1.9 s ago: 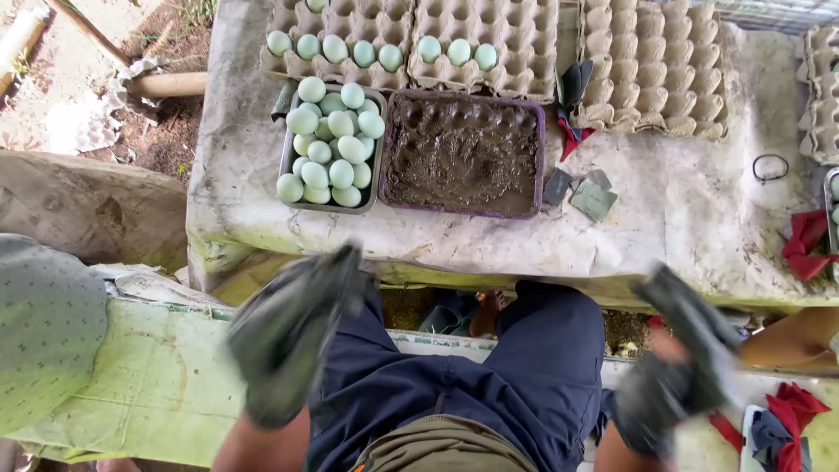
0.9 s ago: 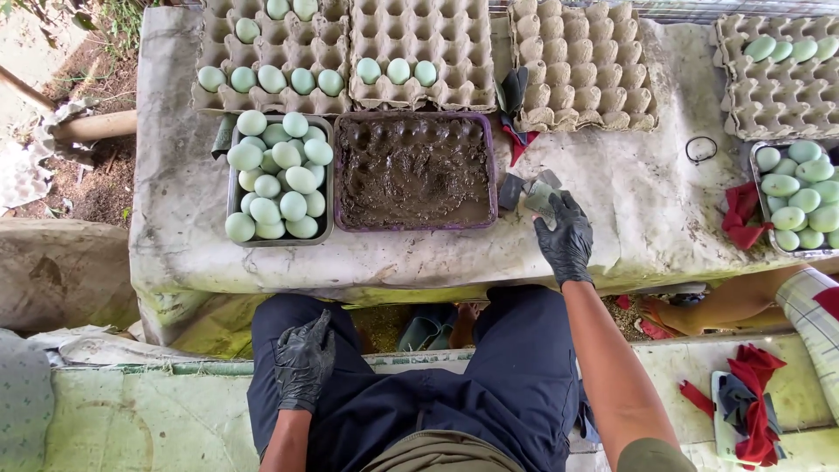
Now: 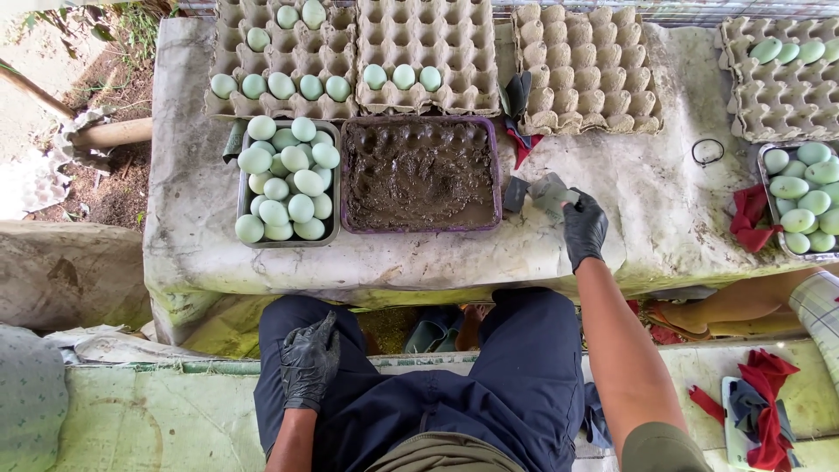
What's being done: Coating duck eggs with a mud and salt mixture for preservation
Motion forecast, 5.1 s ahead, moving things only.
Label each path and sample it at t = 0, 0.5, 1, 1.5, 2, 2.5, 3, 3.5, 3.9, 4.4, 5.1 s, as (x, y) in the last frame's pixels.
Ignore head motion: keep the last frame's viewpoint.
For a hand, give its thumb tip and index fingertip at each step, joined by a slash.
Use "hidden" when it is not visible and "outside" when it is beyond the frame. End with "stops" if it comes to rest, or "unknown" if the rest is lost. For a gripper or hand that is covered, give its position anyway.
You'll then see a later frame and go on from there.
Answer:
gray-green sandpaper square: (565, 199) (540, 243) (432, 336) (437, 333) (456, 332) (449, 337) (515, 278) (542, 215) (551, 213) stops
left hand: (334, 332)/(335, 313) (382, 317)/(369, 282) (421, 340)/(426, 327) (425, 339)/(426, 331) (349, 324)/(379, 310) (307, 214)/(295, 187) (338, 200)/(339, 174) (323, 173)/(328, 141) (335, 154)/(328, 146) (336, 147)/(323, 148) (317, 148)/(325, 138)
right hand: (565, 201)/(564, 203) (534, 237)/(514, 240) (465, 322)/(430, 310) (444, 341)/(429, 327) (466, 333)/(461, 322) (457, 338)/(452, 329) (515, 290)/(512, 272) (544, 220)/(547, 198) (538, 230)/(555, 202) (560, 299)/(568, 272) (587, 343)/(596, 321)

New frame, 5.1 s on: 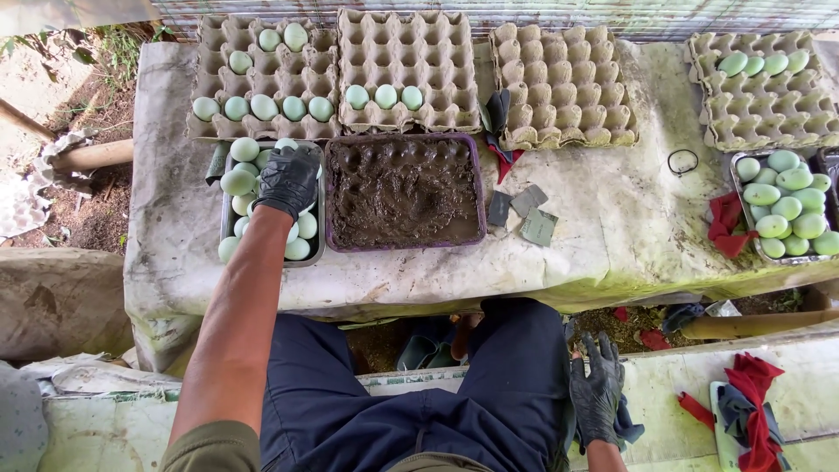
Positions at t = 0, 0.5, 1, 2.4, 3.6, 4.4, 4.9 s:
pale green duck egg: (315, 169) (313, 168) (314, 163) (437, 332) hidden (441, 339) hidden
dark blue-gray cloth: (621, 422) (621, 422) (625, 425) (519, 353) (439, 296) (425, 294) (428, 325)
left hand: (301, 169)/(309, 159) (307, 177)/(308, 156) (325, 170)/(316, 141) (440, 313)/(444, 311) (401, 346)/(398, 302) (441, 315)/(440, 286) (424, 310)/(435, 301)
right hand: (575, 355)/(583, 333) (569, 361)/(576, 341) (580, 370)/(603, 352) (529, 333)/(537, 312) (461, 288)/(456, 284) (447, 292)/(432, 279) (415, 344)/(406, 300)

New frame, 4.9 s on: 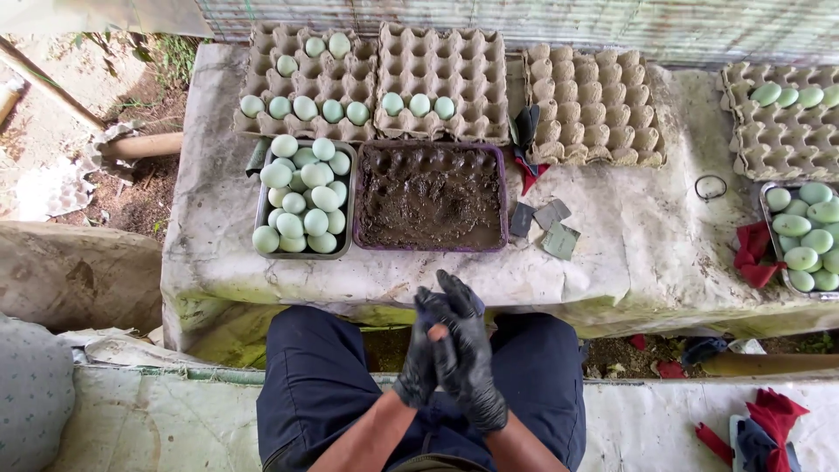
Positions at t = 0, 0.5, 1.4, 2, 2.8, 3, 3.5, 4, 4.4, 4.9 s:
pale green duck egg: hidden hidden (457, 329) (455, 321) (430, 272) (427, 280) (442, 297) (458, 316) (439, 298) (417, 277)
dark blue-gray cloth: (452, 303) (442, 290) (450, 289) (455, 277) (447, 295) (469, 295) (442, 267) (464, 265) (439, 277) (425, 296)
left hand: (443, 301)/(454, 295) (421, 297)/(441, 281) (459, 303)/(469, 304) (445, 308)/(458, 298) (419, 256)/(423, 261) (421, 251)/(421, 264) (446, 283)/(459, 291) (457, 299)/(463, 303) (447, 300)/(450, 283) (423, 260)/(433, 264)
right hand: (435, 326)/(429, 286) (435, 348)/(426, 299) (463, 293)/(451, 281) (470, 267)/(451, 268) (428, 317)/(428, 285) (473, 289)/(468, 267) (455, 273)/(437, 260) (478, 266)/(468, 249) (459, 292)/(443, 265) (419, 323)/(406, 304)

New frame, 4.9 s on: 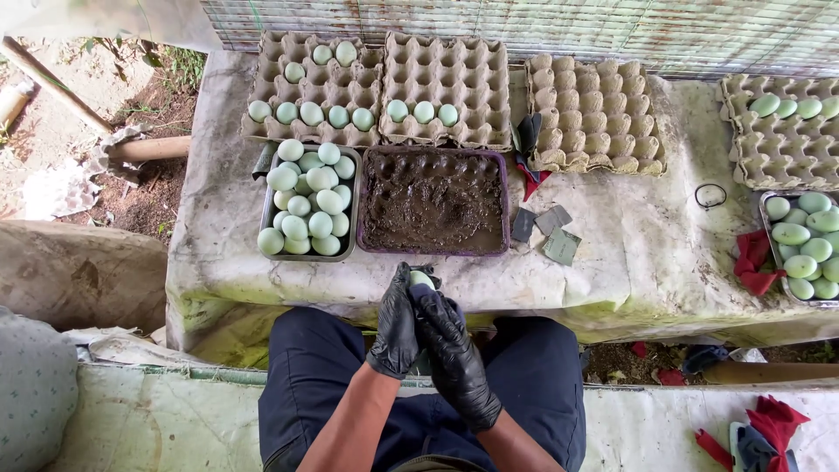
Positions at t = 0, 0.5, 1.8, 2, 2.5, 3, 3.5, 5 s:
pale green duck egg: (419, 283) (417, 295) (452, 221) (475, 133) (463, 109) (461, 108) (475, 112) (475, 112)
dark blue-gray cloth: (427, 302) (441, 287) (474, 256) (507, 187) (518, 124) (523, 122) (525, 160) (467, 352)
left hand: (426, 266)/(435, 270) (407, 267)/(418, 276) (399, 277)/(422, 272) (400, 311)/(409, 319) (432, 376)/(428, 367) (423, 369)/(426, 371) (424, 374)/(434, 374) (291, 192)/(278, 175)
right hand: (421, 329)/(409, 309) (461, 297)/(448, 284) (455, 239)/(469, 210) (477, 143)/(491, 123) (463, 120)/(477, 117) (475, 121)/(477, 104) (503, 111)/(506, 98) (471, 342)/(468, 330)

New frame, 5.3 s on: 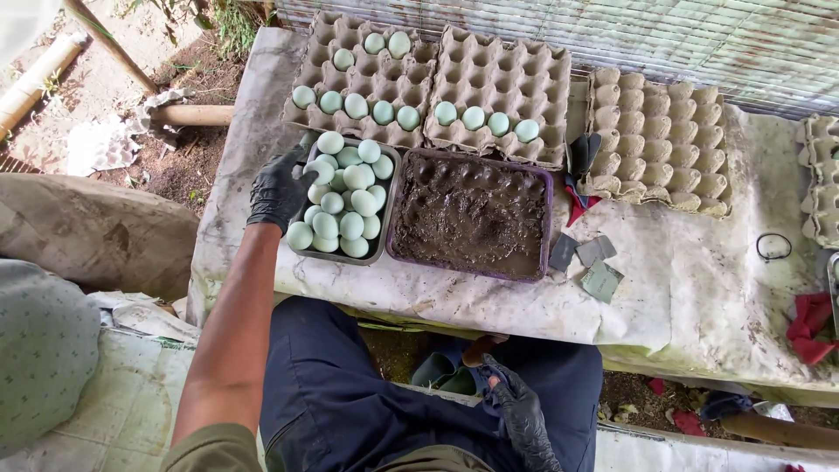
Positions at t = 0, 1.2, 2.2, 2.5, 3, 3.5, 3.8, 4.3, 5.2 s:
pale green duck egg: (319, 172) hidden hidden (449, 303) (465, 321) (445, 294) (433, 278) hidden hidden
dark blue-gray cloth: (490, 387) (490, 285) (485, 294) (467, 289) (468, 304) (464, 302) (437, 371) (445, 320) (465, 357)
left hand: (314, 174)/(305, 147) (468, 283)/(482, 291) (452, 291)/(462, 282) (448, 273)/(460, 261) (464, 298)/(473, 277) (431, 264)/(450, 273) (433, 255)/(438, 254) (454, 283)/(465, 277) (471, 289)/(482, 287)
right hand: (490, 378)/(489, 361) (448, 309)/(443, 271) (475, 315)/(482, 282) (477, 304)/(462, 284) (472, 264)/(458, 261) (449, 330)/(450, 295) (477, 332)/(475, 318) (431, 341)/(438, 296) (471, 309)/(471, 282)

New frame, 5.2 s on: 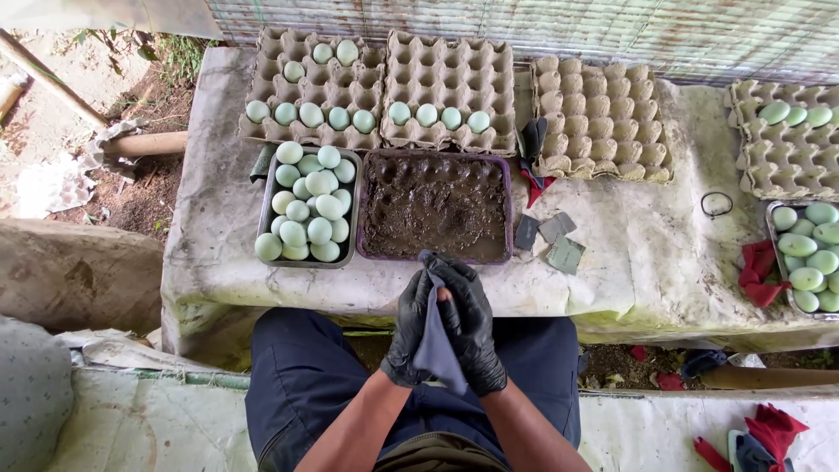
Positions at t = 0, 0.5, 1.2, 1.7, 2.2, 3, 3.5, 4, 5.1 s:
pale green duck egg: hidden (449, 281) (438, 294) hidden hidden (407, 263) (404, 268) (442, 302) (431, 292)
dark blue-gray cloth: (438, 334) (466, 302) (477, 290) (445, 296) (454, 295) (421, 304) (428, 298) (446, 270) (460, 300)
left hand: (439, 273)/(450, 271) (449, 266)/(444, 258) (422, 273)/(439, 268) (437, 273)/(443, 277) (436, 291)/(439, 266) (390, 245)/(412, 239) (396, 237)/(404, 250) (443, 268)/(453, 272) (425, 272)/(432, 268)
right hand: (438, 288)/(436, 264) (484, 256)/(481, 247) (473, 246)/(476, 243) (440, 279)/(443, 266) (438, 284)/(445, 274) (430, 319)/(415, 297) (412, 323)/(405, 298) (442, 273)/(440, 253) (470, 309)/(468, 286)

